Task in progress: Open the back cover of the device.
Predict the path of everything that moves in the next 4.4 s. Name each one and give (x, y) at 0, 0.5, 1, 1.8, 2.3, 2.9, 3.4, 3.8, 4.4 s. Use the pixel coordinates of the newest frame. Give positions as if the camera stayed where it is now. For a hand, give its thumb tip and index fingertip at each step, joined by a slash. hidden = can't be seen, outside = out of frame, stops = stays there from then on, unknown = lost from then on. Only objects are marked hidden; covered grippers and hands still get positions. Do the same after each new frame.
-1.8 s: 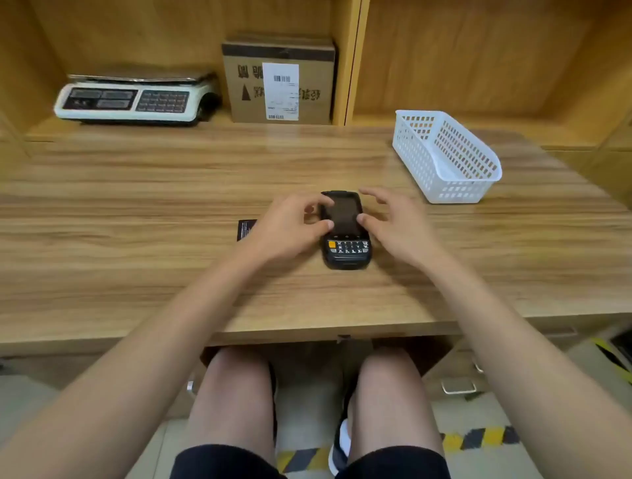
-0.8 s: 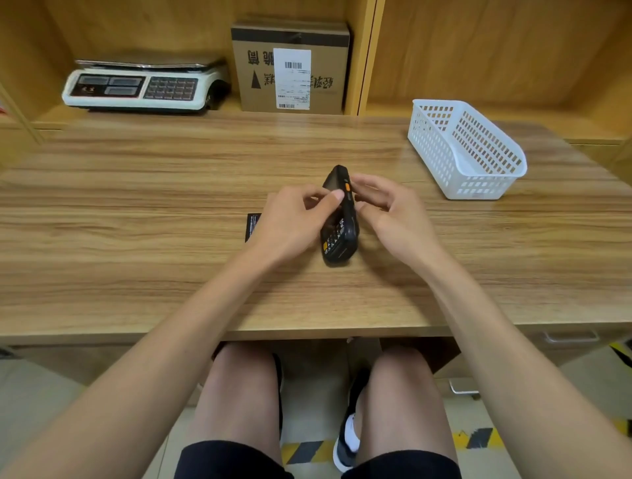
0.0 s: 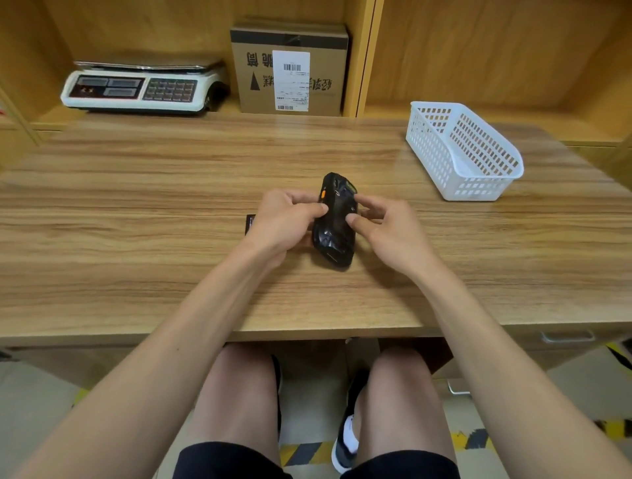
black handheld scanner device: (335, 221) (360, 234) (357, 234) stops
black plastic back cover: (340, 226) (360, 237) stops
left hand: (324, 210)/(333, 205) (342, 222)/(347, 220) (341, 227)/(339, 220) (339, 204)/(342, 201) (340, 211)/(346, 198) (338, 209)/(342, 200) (336, 209)/(342, 203) (336, 209)/(343, 207) (336, 207)/(338, 205)
right hand: (348, 217)/(348, 196) (371, 223)/(371, 207) (368, 224)/(371, 205) (377, 209)/(370, 198) (373, 211)/(366, 196) stops

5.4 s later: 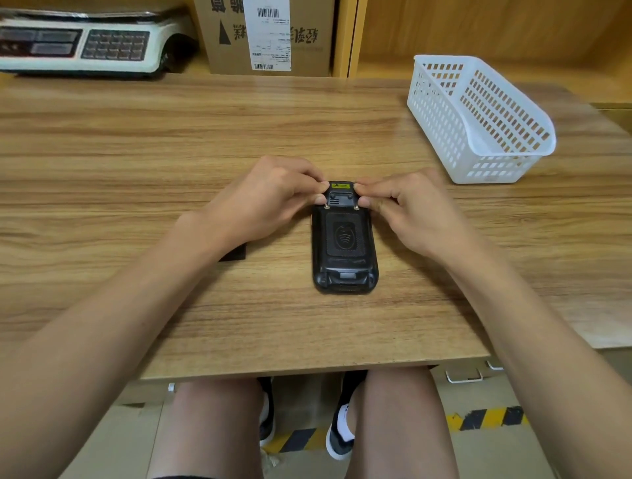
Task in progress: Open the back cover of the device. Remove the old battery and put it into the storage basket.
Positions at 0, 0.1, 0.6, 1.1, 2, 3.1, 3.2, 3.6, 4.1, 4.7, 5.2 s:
black plastic back cover: (345, 237) (344, 237) (344, 239) (346, 244) (347, 245) (341, 198) (351, 202) (396, 207) (478, 218) (484, 259) (474, 266)
left hand: (322, 194)/(322, 190) (323, 194)/(321, 191) (323, 198)/(324, 198) (328, 204)/(328, 210) (329, 204)/(323, 195) (340, 190)/(338, 149) (339, 188)/(339, 152) (351, 188)/(348, 161) (403, 197)/(411, 177) (416, 229)/(405, 238) (421, 234)/(402, 251)
right hand: (365, 199)/(357, 190) (364, 200)/(355, 191) (366, 206)/(355, 200) (364, 212)/(358, 204) (373, 217)/(366, 191) (364, 190)/(356, 167) (367, 185)/(370, 158) (411, 183)/(409, 165) (464, 193)/(468, 171) (461, 226)/(464, 209) (449, 238)/(453, 226)

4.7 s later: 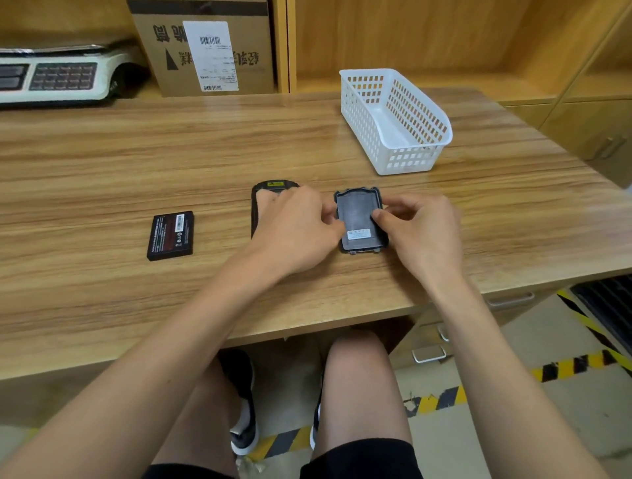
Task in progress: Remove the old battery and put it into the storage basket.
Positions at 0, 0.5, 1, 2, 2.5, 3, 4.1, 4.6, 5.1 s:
black battery with red label: hidden hidden hidden (270, 228) (272, 225) (267, 215) (324, 145) (402, 98) (404, 109)
left hand: (336, 212)/(332, 222) (343, 217)/(330, 234) (334, 206)/(332, 198) (264, 248)/(267, 212) (261, 240)/(265, 217) (257, 213)/(266, 209) (315, 178)/(316, 148) (381, 126)/(383, 105) (375, 129)/(376, 117)
right hand: (375, 207)/(377, 193) (371, 220)/(375, 210) (357, 214)/(362, 193) (295, 244)/(290, 203) (297, 234)/(299, 212) (297, 209)/(286, 205) (345, 173)/(354, 140) (417, 123)/(422, 94) (422, 116)/(413, 96)

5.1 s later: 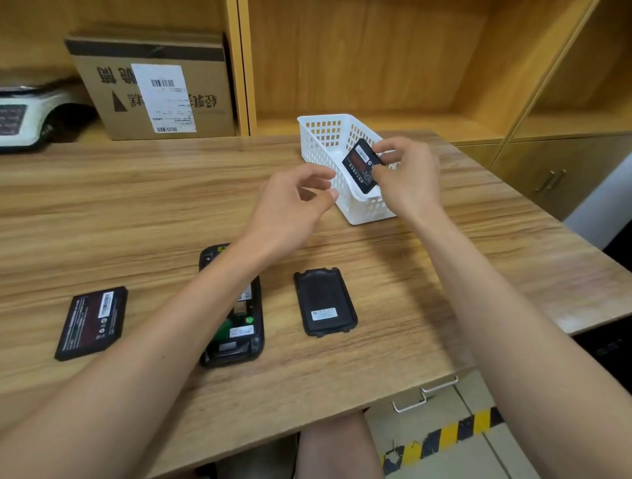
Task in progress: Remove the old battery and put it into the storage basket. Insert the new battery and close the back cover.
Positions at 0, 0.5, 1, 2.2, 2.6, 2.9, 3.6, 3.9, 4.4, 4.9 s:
black battery with red label: (363, 166) (354, 180) (355, 187) hidden hidden hidden hidden hidden hidden hidden
black battery with red label: (92, 322) (92, 322) (92, 322) (92, 322) (92, 322) (87, 325) (97, 316) (116, 292) (215, 293) (222, 309)
left hand: (334, 188)/(335, 174) (325, 189)/(327, 177) (321, 190)/(323, 179) (178, 240)/(182, 212) (85, 313)/(90, 282) (59, 351)/(58, 322) (59, 347)/(70, 318) (78, 325)/(84, 299) (186, 326)/(194, 303) (193, 337)/(203, 315)
right hand: (383, 170)/(372, 150) (373, 189)/(367, 180) (365, 192)/(365, 187) (256, 226)/(253, 195) (140, 312)/(137, 265) (82, 351)/(76, 296) (97, 331)/(90, 305) (120, 311)/(115, 282) (228, 321)/(222, 292) (234, 333)/(225, 311)

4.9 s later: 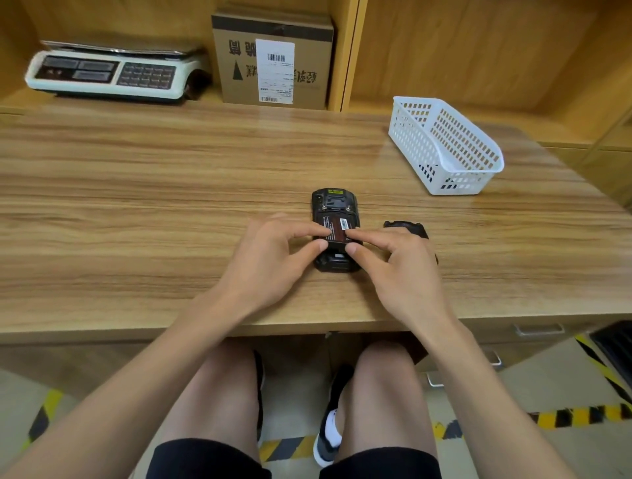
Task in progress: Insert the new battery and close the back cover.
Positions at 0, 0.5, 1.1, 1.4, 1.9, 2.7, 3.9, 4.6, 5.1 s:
left hand: (321, 241)/(328, 229) (326, 239)/(333, 228) (327, 236)/(325, 225) (327, 237)/(324, 227) (328, 240)/(326, 231) (328, 243)/(329, 243) (407, 246)/(399, 243) (422, 219)/(399, 250) (409, 218)/(398, 238)
right hand: (350, 245)/(344, 229) (355, 241)/(348, 227) (353, 237)/(351, 224) (351, 239)/(350, 227) (351, 242)/(347, 228) (351, 244)/(344, 233) (434, 246)/(433, 239) (438, 233)/(424, 217) (411, 239)/(401, 216)

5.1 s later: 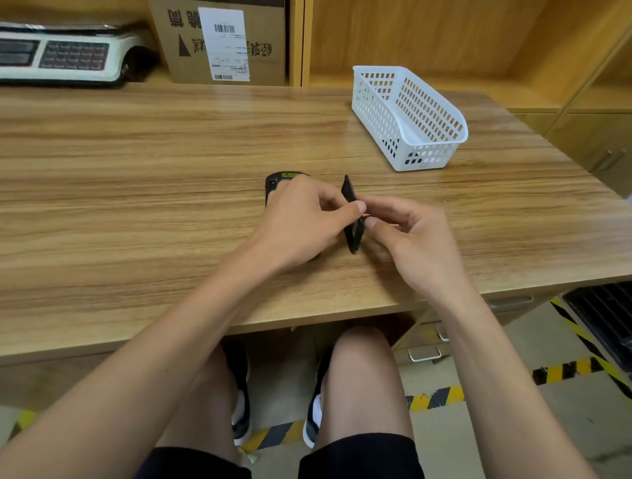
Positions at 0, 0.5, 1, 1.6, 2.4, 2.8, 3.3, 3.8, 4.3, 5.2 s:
black plastic back cover: (353, 213) (340, 196) (297, 177) (286, 204) (283, 210) (281, 216) (281, 217) (282, 214) (287, 214) (288, 215)
left hand: (363, 199)/(354, 222) (334, 194)/(336, 211) (281, 190)/(283, 172) (273, 211)/(272, 201) (270, 219)/(274, 210) (269, 223)/(274, 218) (272, 224)/(276, 238) (283, 202)/(254, 227) (288, 209)/(277, 187) (288, 210)/(280, 191)
right hand: (368, 221)/(355, 198) (349, 205)/(358, 177) (325, 192)/(330, 158) (304, 213)/(312, 177) (308, 221)/(310, 196) (309, 226)/(311, 208) (308, 225)/(307, 212) (305, 206)/(313, 226) (300, 207)/(305, 185) (298, 207)/(301, 190)

